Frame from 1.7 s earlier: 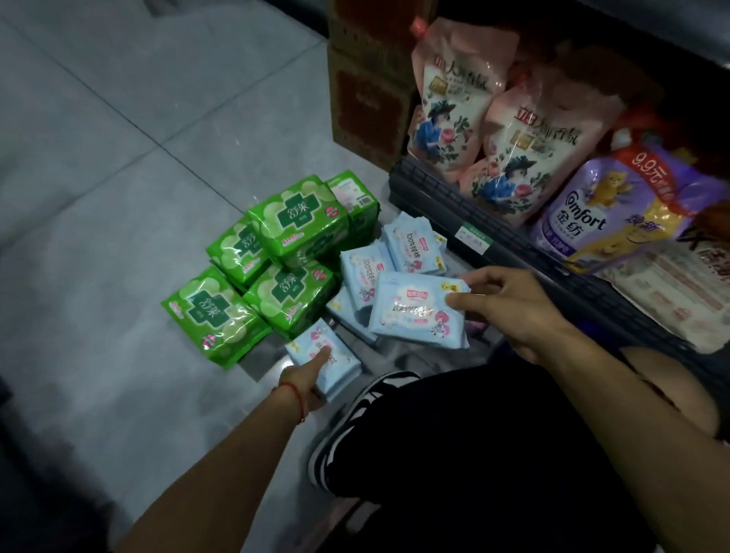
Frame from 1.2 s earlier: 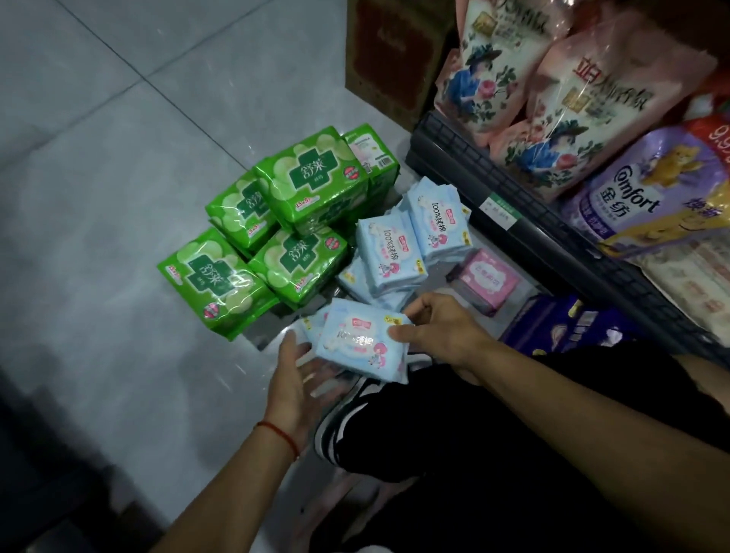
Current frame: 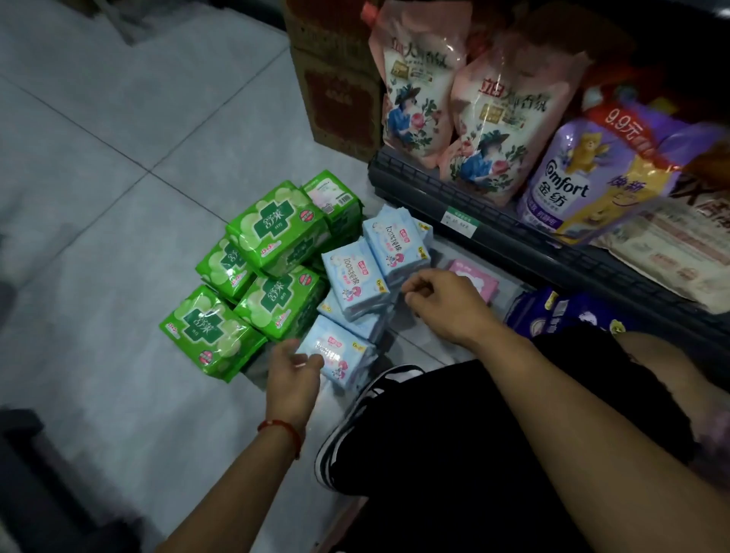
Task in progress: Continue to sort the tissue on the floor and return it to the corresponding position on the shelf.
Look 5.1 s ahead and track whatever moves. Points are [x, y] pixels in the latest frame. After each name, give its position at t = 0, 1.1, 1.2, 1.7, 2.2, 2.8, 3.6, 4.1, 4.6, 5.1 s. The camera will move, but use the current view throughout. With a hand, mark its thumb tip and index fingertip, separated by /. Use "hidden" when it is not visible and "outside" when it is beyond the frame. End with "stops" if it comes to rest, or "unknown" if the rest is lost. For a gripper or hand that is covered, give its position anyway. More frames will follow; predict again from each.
light blue tissue pack: hidden outside outside outside outside [319, 347] [332, 310] [332, 310] hidden hidden
left hand: [315, 355]/[300, 343] outside outside outside outside [313, 326]/[317, 344] [336, 311]/[303, 267] outside outside outside
right hand: [408, 294]/[402, 293] outside outside outside [612, 49]/[610, 3] [449, 253]/[437, 245] [450, 267]/[442, 254] outside outside outside

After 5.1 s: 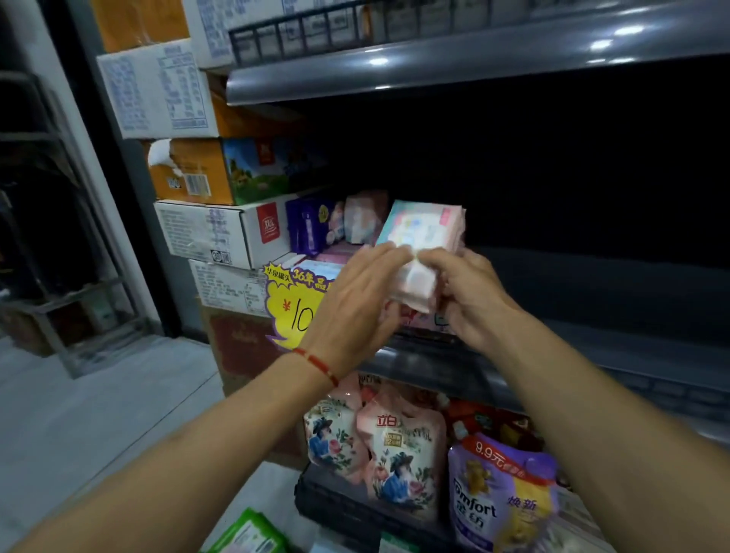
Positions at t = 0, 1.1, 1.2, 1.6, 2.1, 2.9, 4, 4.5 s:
peach and teal tissue pack: [422, 245] [524, 251] [524, 247] outside hidden hidden hidden hidden
peach and teal tissue pack: [365, 217] [381, 173] [406, 176] [601, 421] hidden hidden hidden hidden
left hand: [386, 303]/[400, 253] [370, 175]/[360, 164] [388, 169]/[377, 155] [609, 362]/[609, 335] unknown
right hand: [416, 255]/[420, 246] [523, 293]/[537, 227] [534, 298]/[552, 221] outside unknown

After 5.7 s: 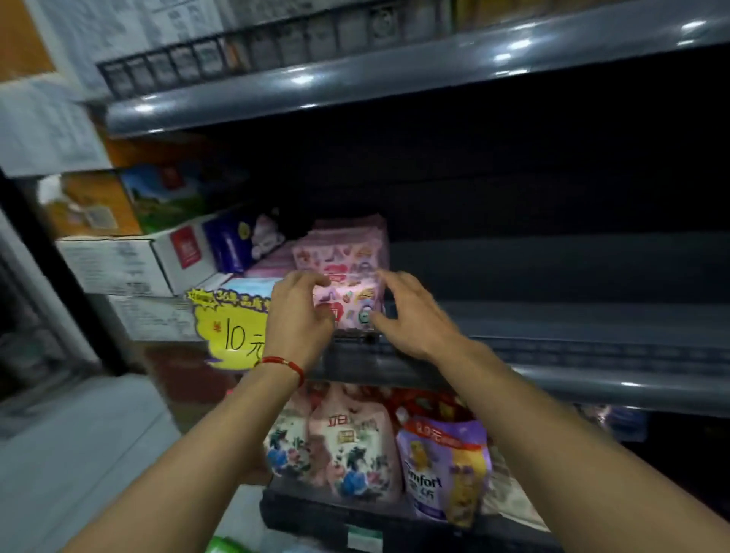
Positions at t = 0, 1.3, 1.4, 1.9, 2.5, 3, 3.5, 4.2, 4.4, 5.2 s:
pink cartoon-patterned tissue pack: [348, 303] [633, 268] [696, 295] outside outside outside outside stops
pink cartoon-patterned tissue pack: [340, 255] [433, 248] [500, 236] outside outside outside stops
pink cartoon-patterned tissue pack: [348, 229] [348, 229] [348, 229] [348, 229] [348, 229] [348, 229] [348, 229] [348, 229] [348, 229] [355, 253]
left hand: [324, 312]/[326, 288] [402, 226]/[392, 221] [445, 216]/[440, 210] outside outside outside outside [371, 349]/[380, 324] [347, 318]/[350, 291] [336, 260]/[342, 227]
right hand: [367, 311]/[377, 267] [696, 306]/[729, 278] outside outside outside outside outside [462, 337]/[451, 316] [410, 310]/[418, 294] [404, 309]/[425, 301]

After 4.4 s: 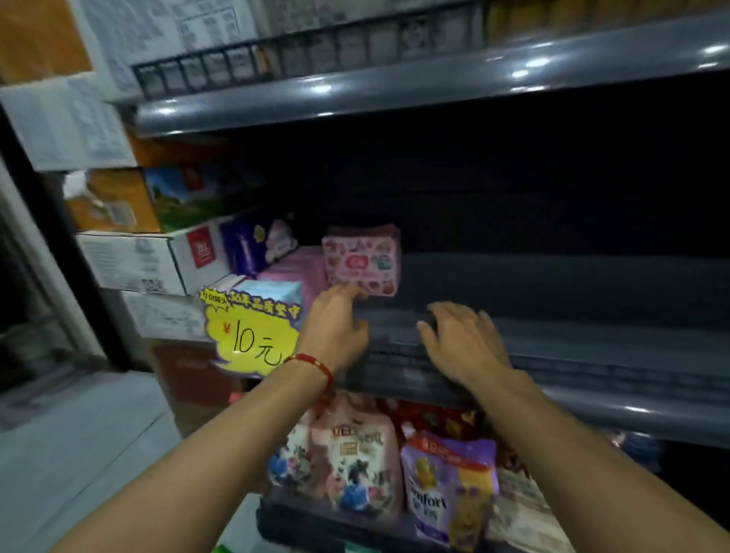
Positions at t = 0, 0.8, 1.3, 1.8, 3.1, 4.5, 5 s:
pink cartoon-patterned tissue pack: [363, 262] [368, 267] [440, 258] outside outside stops
light blue tissue pack: [269, 293] [269, 293] [269, 293] [269, 293] [269, 293] [356, 314] [352, 299]
dark purple tissue pack: [259, 242] [259, 242] [259, 242] [259, 242] [259, 242] [259, 242] [276, 242]
left hand: [358, 327]/[363, 300] [349, 268]/[356, 235] [433, 225]/[423, 217] outside outside [362, 269]/[340, 271] [269, 238]/[252, 218]
right hand: [423, 322]/[431, 307] [416, 320]/[437, 314] [496, 301]/[531, 262] outside outside [385, 334]/[400, 294] [361, 314]/[381, 298]

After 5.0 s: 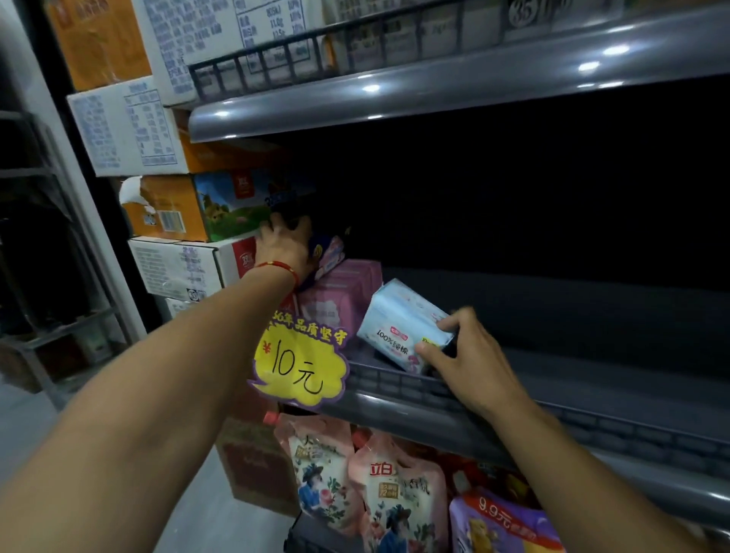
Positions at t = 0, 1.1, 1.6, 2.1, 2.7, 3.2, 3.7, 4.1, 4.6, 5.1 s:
light blue tissue pack: [405, 326] outside outside outside outside stops
dark purple tissue pack: [323, 255] outside outside outside outside outside outside outside stops
left hand: [316, 251]/[300, 228] outside outside outside outside outside outside outside [383, 406]/[386, 382] [338, 289]/[329, 274]
right hand: [416, 346]/[441, 328] outside outside outside outside outside outside outside [485, 417]/[478, 382] [444, 365]/[456, 362]

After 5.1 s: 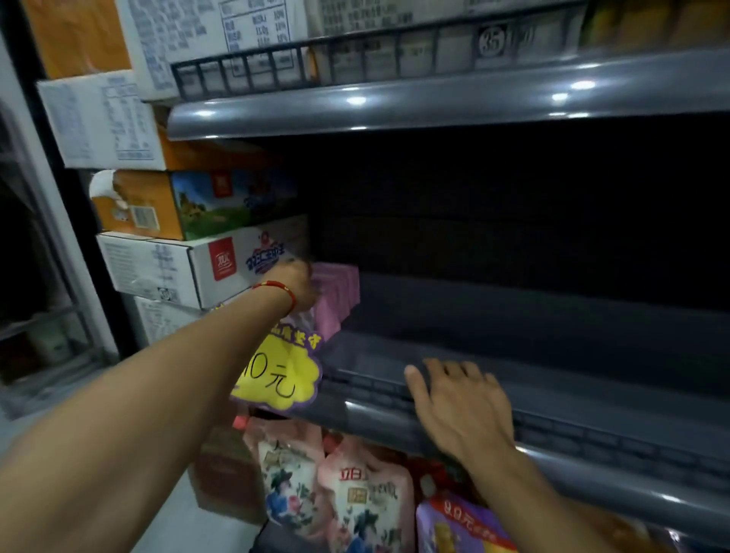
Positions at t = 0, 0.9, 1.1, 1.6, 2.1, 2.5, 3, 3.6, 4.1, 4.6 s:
small pink tissue pack: [319, 310] [372, 327] [416, 313] [449, 438] outside outside outside outside outside hidden
small pink tissue pack: [334, 291] [393, 294] [427, 271] [438, 453] outside outside outside outside hidden hidden
left hand: [314, 293]/[305, 278] [386, 340]/[399, 262] [431, 319]/[414, 243] [443, 418]/[406, 372] outside outside outside outside [326, 312]/[330, 298] [350, 302]/[343, 267]
right hand: [414, 369]/[427, 367] [408, 365]/[445, 330] [420, 327]/[462, 302] [433, 514]/[472, 427] outside outside outside outside [402, 404]/[421, 380] [400, 411]/[420, 404]

